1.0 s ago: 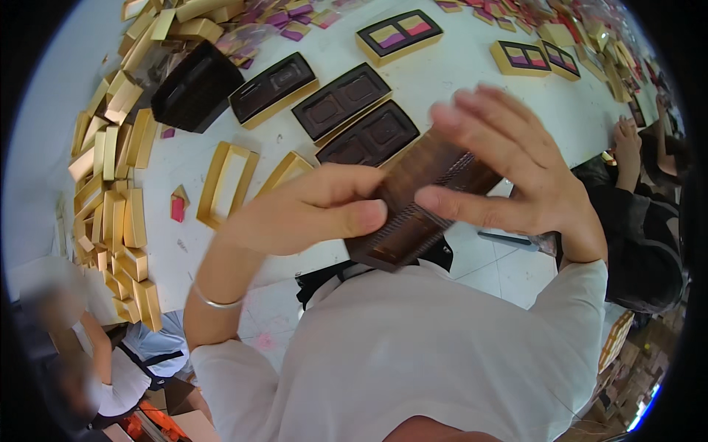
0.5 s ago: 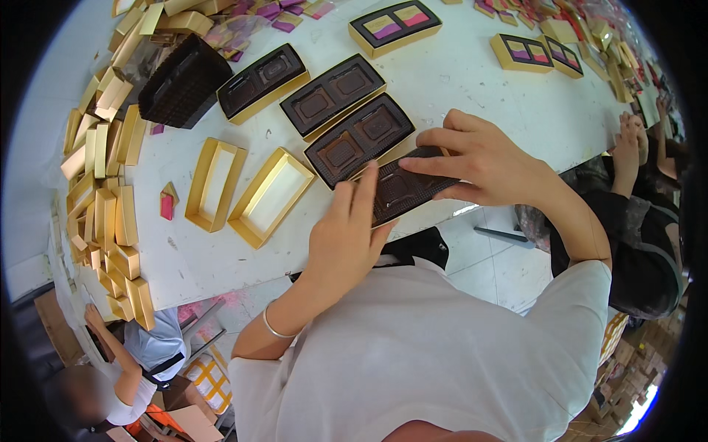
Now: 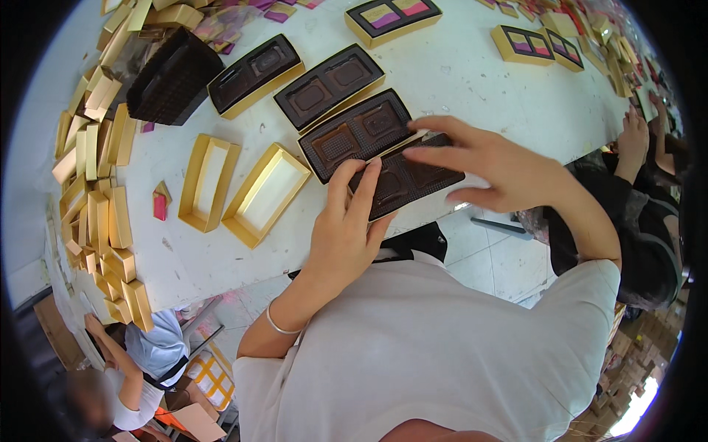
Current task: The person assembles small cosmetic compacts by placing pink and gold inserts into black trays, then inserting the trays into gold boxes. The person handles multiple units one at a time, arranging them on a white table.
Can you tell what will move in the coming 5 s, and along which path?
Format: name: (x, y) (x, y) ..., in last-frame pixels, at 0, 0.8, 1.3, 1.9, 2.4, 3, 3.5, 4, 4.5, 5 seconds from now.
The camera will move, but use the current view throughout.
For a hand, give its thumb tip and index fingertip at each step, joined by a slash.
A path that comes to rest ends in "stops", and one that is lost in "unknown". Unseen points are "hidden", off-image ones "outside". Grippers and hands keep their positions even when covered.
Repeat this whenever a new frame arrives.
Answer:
dark plastic two-slot tray: hidden hidden hidden (148, 78) (160, 73) (128, 57) (210, 184) (220, 182) (219, 179) (212, 175)
open gold box: (406, 181) (393, 186) (403, 186) (404, 177) stops
open gold box: (208, 182) (208, 182) (208, 182) (208, 181) (215, 174) (214, 179) (226, 184) (231, 183) (227, 182) (218, 179)
left hand: (388, 212)/(378, 160) (375, 216)/(378, 176) (383, 212)/(389, 181) (215, 207)/(171, 183) (222, 209)/(185, 175) (221, 213)/(179, 174) (231, 214)/(194, 176) (235, 214)/(197, 166) (229, 212)/(196, 168) (223, 209)/(193, 168)
right hand: (452, 195)/(416, 155) (459, 171)/(438, 157) (446, 226)/(428, 160) (267, 57)/(227, 44) (206, 35)/(207, 31) (172, 14)/(183, 3) (205, 152)/(203, 126) (283, 161)/(247, 159) (270, 143)/(238, 144) (265, 150)/(230, 151)

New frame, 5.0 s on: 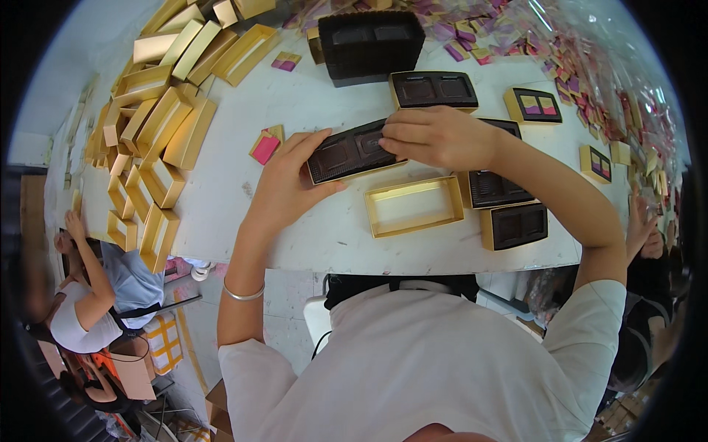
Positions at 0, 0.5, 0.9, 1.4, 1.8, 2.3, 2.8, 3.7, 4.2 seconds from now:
dark plastic two-slot tray: (371, 31) (371, 31) (364, 32) (444, 170) (416, 207) (417, 202) (406, 193) (411, 196) (411, 196)
pink and gold insert: (264, 148) (264, 148) (264, 148) (264, 148) (264, 148) (264, 148) (264, 148) (271, 141) (246, 164)
pink and gold insert: (273, 138) (273, 138) (273, 138) (273, 138) (273, 138) (273, 138) (273, 138) (277, 134) (250, 160)
left hand: (341, 186)/(330, 132) (350, 184)/(330, 128) (392, 238)/(387, 168) (379, 239)/(367, 173) (390, 234)/(388, 185) (392, 223)/(389, 167) (386, 221)/(382, 170) (285, 143)/(269, 120) (272, 154)/(248, 153)
right hand: (411, 156)/(386, 140) (417, 160)/(390, 141) (416, 45)/(406, 34) (464, 160)/(472, 149) (429, 207)/(438, 180) (459, 220)/(433, 193) (462, 200)/(432, 182) (457, 238)/(475, 202) (504, 286)/(518, 266)

